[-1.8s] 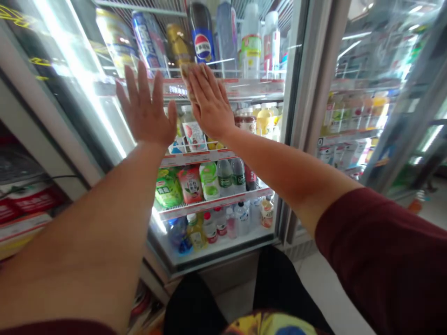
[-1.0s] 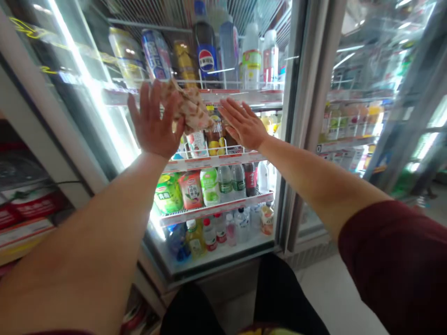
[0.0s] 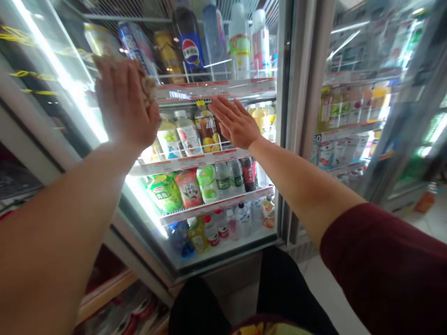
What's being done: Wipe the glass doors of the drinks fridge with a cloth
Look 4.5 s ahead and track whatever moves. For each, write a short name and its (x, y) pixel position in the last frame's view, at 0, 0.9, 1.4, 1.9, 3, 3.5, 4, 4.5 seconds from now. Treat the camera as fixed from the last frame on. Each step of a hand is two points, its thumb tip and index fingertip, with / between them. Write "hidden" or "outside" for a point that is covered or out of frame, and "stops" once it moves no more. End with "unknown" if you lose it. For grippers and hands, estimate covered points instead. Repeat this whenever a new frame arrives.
beige patterned cloth: (127, 87) (49, 91) (49, 80) (80, 73) (175, 59) (225, 110) (223, 110) (256, 94)
left hand: (165, 118)/(137, 73) (89, 111)/(42, 74) (82, 98)/(26, 67) (113, 93)/(63, 44) (197, 99)/(184, 57) (237, 124)/(231, 80) (147, 114)/(124, 75) (152, 115)/(125, 77)
right hand: (224, 124)/(206, 106) (225, 124)/(206, 107) (224, 125)/(206, 107) (224, 125)/(206, 107) (224, 125)/(206, 108) (220, 123)/(213, 99) (226, 129)/(214, 106) (245, 95)/(249, 68)

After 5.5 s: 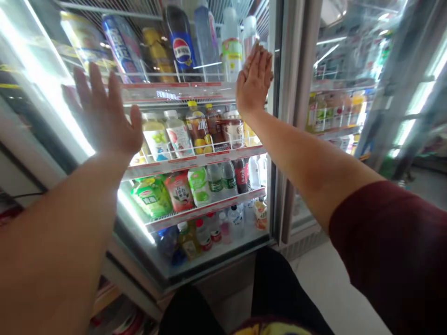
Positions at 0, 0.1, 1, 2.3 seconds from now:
beige patterned cloth: (254, 65) (250, 79) (200, 80) (146, 96)
left hand: (141, 112)/(110, 71) (141, 113)/(110, 71) (145, 117)/(113, 72) (130, 108)/(108, 72)
right hand: (243, 72)/(254, 56) (238, 82)/(243, 59) (190, 88)/(186, 63) (140, 116)/(123, 96)

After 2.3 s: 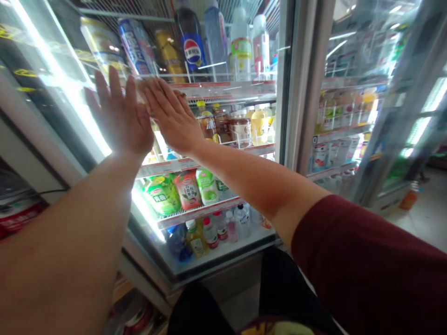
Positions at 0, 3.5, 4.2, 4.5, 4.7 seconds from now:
beige patterned cloth: (159, 97) (90, 139) (129, 122) (157, 118) (169, 119)
left hand: (144, 109)/(124, 75) (122, 155)/(77, 126) (164, 150)/(141, 113) (185, 145)/(169, 113) (194, 142)/(180, 111)
right hand: (153, 116)/(137, 98) (241, 126)/(227, 107) stops

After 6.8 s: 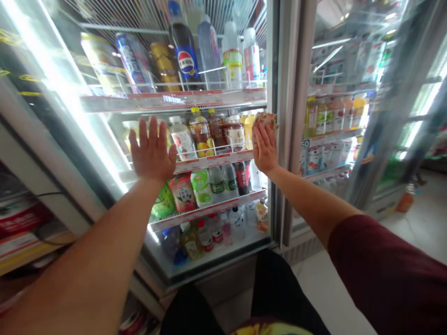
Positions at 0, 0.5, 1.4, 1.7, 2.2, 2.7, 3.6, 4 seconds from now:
beige patterned cloth: (265, 127) (266, 155) (227, 175) (212, 178) (197, 146) (179, 112) (199, 110) (242, 123)
left hand: (177, 146)/(163, 122) (188, 200)/(190, 185) (190, 199)/(192, 183) (194, 199)/(191, 186) (178, 192)/(181, 180) (140, 163)/(121, 141) (142, 163)/(121, 141) (142, 165)/(118, 143)
right hand: (256, 145)/(253, 129) (258, 170)/(254, 157) (225, 186)/(214, 178) (208, 189)/(199, 177) (190, 157)/(175, 147) (177, 136)/(158, 118) (194, 128)/(181, 114) (237, 143)/(227, 130)

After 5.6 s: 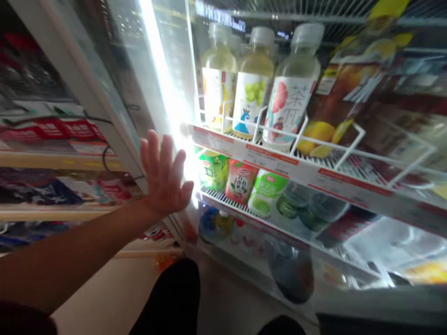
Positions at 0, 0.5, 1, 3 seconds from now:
left hand: (192, 189)/(183, 158) (195, 183)/(193, 149) unknown

